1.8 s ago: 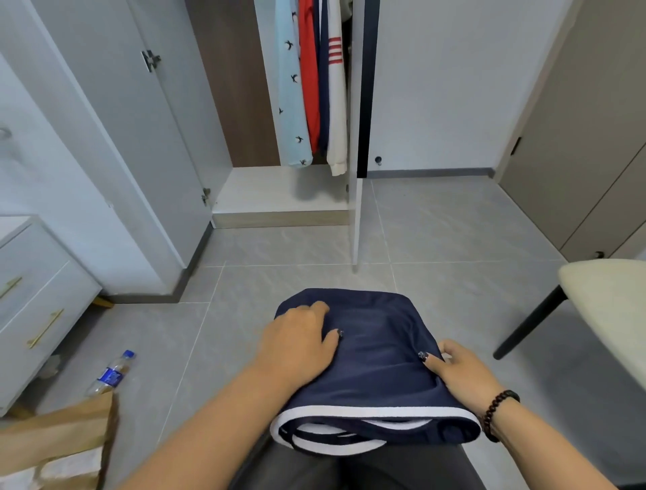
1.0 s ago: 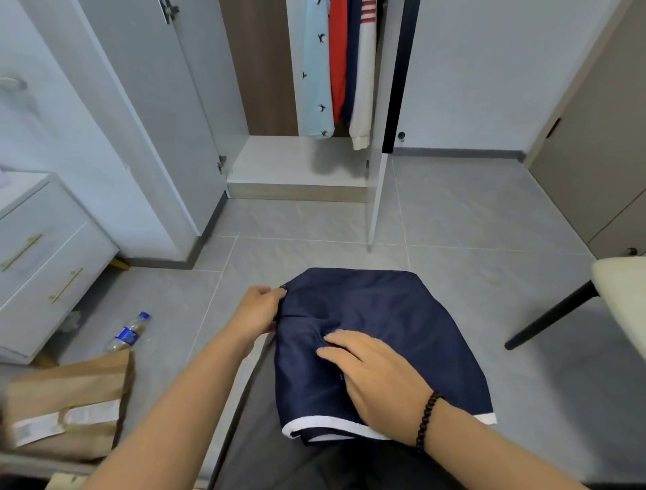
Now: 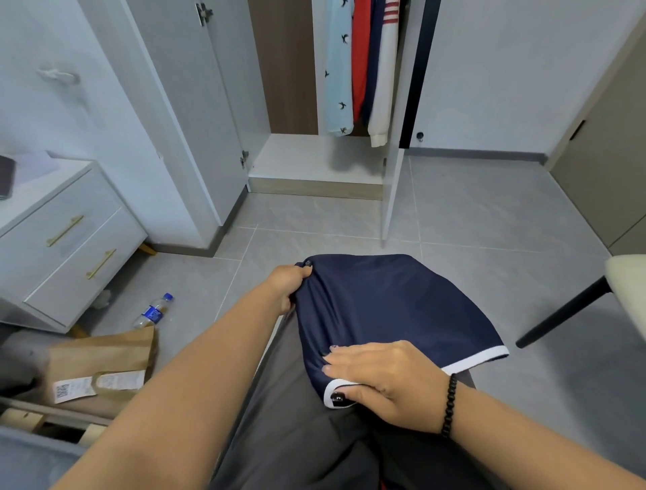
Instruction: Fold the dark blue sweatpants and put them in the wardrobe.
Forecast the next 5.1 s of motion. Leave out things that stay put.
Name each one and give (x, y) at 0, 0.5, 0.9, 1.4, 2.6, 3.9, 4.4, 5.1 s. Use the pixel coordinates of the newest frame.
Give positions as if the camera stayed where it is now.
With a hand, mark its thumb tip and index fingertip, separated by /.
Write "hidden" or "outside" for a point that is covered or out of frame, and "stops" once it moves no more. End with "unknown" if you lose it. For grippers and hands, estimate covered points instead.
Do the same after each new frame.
folded navy garment with white trim: (389, 318) (382, 329) (378, 327) (377, 317) outside outside outside outside
left hand: (314, 269)/(315, 273) (340, 295)/(309, 264) (345, 308)/(303, 288) (341, 292)/(344, 274) outside outside outside outside
right hand: (339, 386)/(324, 367) (373, 293)/(361, 280) (384, 304)/(396, 278) (387, 301)/(404, 270) outside outside outside outside

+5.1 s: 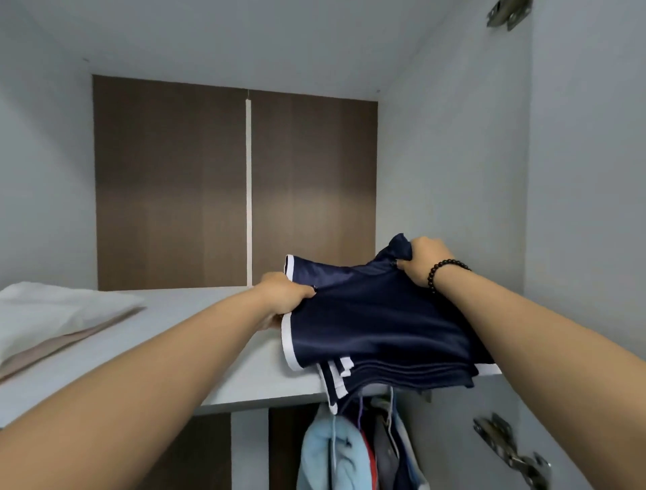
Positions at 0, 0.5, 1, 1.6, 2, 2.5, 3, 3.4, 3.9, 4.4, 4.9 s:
folded navy garment with white trim: (384, 323) (377, 327) (377, 312) (374, 303) (372, 291) stops
left hand: (316, 294)/(303, 296) (364, 324)/(351, 329) (370, 324)/(360, 308) (388, 335)/(348, 323) (386, 409)/(357, 386) outside unknown
right hand: (398, 261)/(408, 265) (381, 322)/(384, 311) (407, 314)/(404, 307) (416, 337)/(418, 308) (450, 414)/(444, 364) outside unknown

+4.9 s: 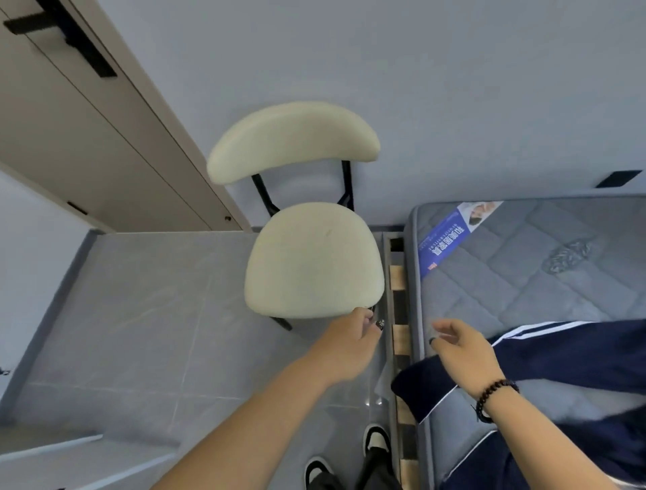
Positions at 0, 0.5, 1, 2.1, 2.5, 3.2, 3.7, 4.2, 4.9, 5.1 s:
dark blue sweatpants with white stripes: (575, 369) (593, 347) (618, 351) (527, 313) (348, 272) outside hidden hidden hidden hidden
left hand: (378, 323)/(373, 313) (443, 363)/(437, 349) (427, 347)/(426, 339) (363, 322)/(375, 324) (263, 308)/(277, 315) (21, 423)/(32, 413) outside unknown
right hand: (434, 340)/(430, 324) (476, 371)/(489, 368) (465, 351)/(477, 358) (448, 301)/(447, 294) (332, 297)/(323, 288) (105, 455)/(109, 438) outside outside outside outside

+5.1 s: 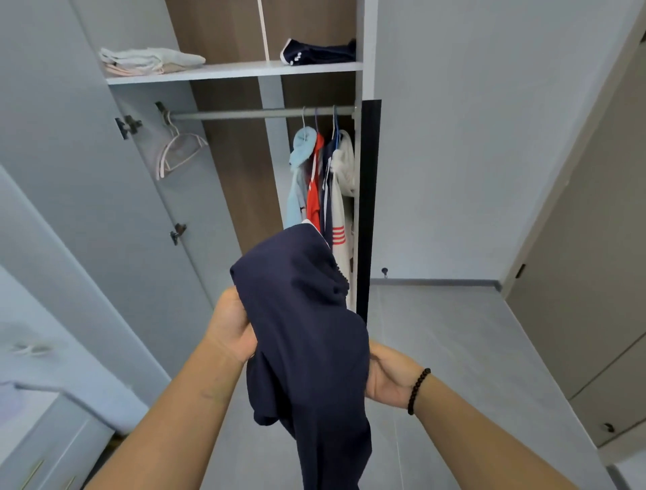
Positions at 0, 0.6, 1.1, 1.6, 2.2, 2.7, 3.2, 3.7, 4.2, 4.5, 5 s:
dark blue sweatpants with white stripes: (308, 349) (226, 352) (167, 383) (150, 337) (154, 324) (167, 328) (141, 334) (120, 330) (107, 328) (89, 334) (54, 366)
left hand: (265, 278)/(265, 284) (192, 296)/(191, 279) (190, 295)/(212, 289) (124, 238)/(141, 239) (90, 226)/(85, 220) (111, 229)/(121, 237) (106, 215)/(134, 216) (108, 232)/(111, 203) (73, 217)/(83, 203) (35, 222)/(44, 207) (28, 263)/(26, 240)
right hand: (344, 339)/(327, 339) (287, 282)/(280, 279) (185, 297)/(185, 293) (200, 325)/(208, 333) (233, 251)/(256, 247) (227, 213)/(230, 203) (117, 195)/(120, 194) (172, 237)/(155, 213) (141, 215)/(147, 213) (102, 203)/(92, 189) (27, 203)/(69, 237)

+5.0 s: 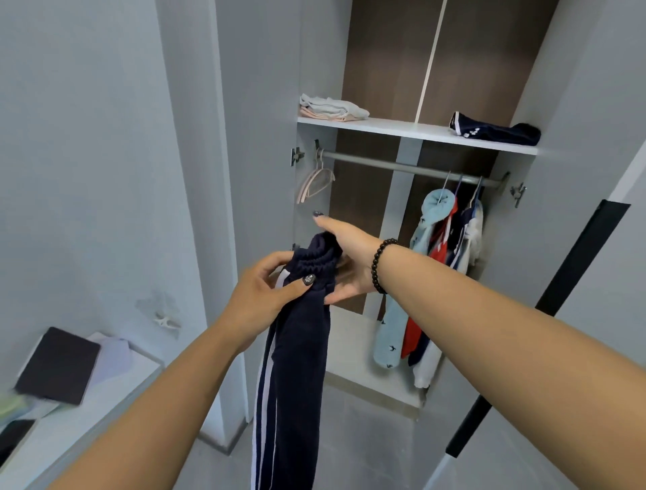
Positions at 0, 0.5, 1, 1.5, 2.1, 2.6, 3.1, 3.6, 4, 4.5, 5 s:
dark blue sweatpants with white stripes: (298, 374) (239, 356) (204, 447) outside outside outside outside outside outside outside outside
left hand: (310, 278)/(312, 259) (261, 357)/(231, 326) (182, 437)/(184, 419) outside outside outside outside outside outside outside outside
right hand: (310, 225)/(311, 257) (246, 280)/(247, 277) (206, 356)/(206, 356) outside outside outside outside outside outside outside outside

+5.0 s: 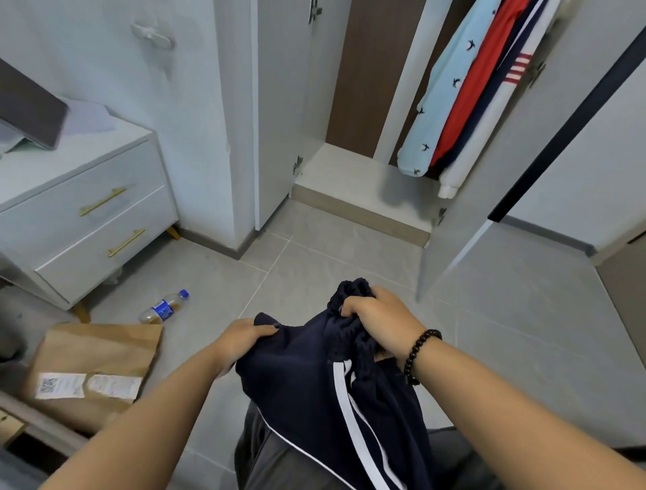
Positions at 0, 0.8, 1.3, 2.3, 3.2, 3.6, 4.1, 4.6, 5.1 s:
dark blue sweatpants with white stripes: (333, 394) (336, 393) (338, 384) (486, 437) (448, 422) (428, 383) (379, 211) (495, 297) (488, 427)
left hand: (279, 332)/(281, 335) (280, 344)/(283, 350) (277, 339)/(277, 351) (473, 355)/(506, 353) (420, 313)/(426, 283) (408, 325)/(419, 300) (385, 246)/(337, 157) (501, 386)/(559, 294) (450, 404)/(454, 366)
right hand: (341, 310)/(345, 309) (385, 331)/(386, 332) (390, 330)/(388, 329) (504, 371)/(493, 330) (461, 387)/(441, 331) (446, 310)/(453, 288) (409, 111)/(416, 88) (618, 247)/(618, 239) outside

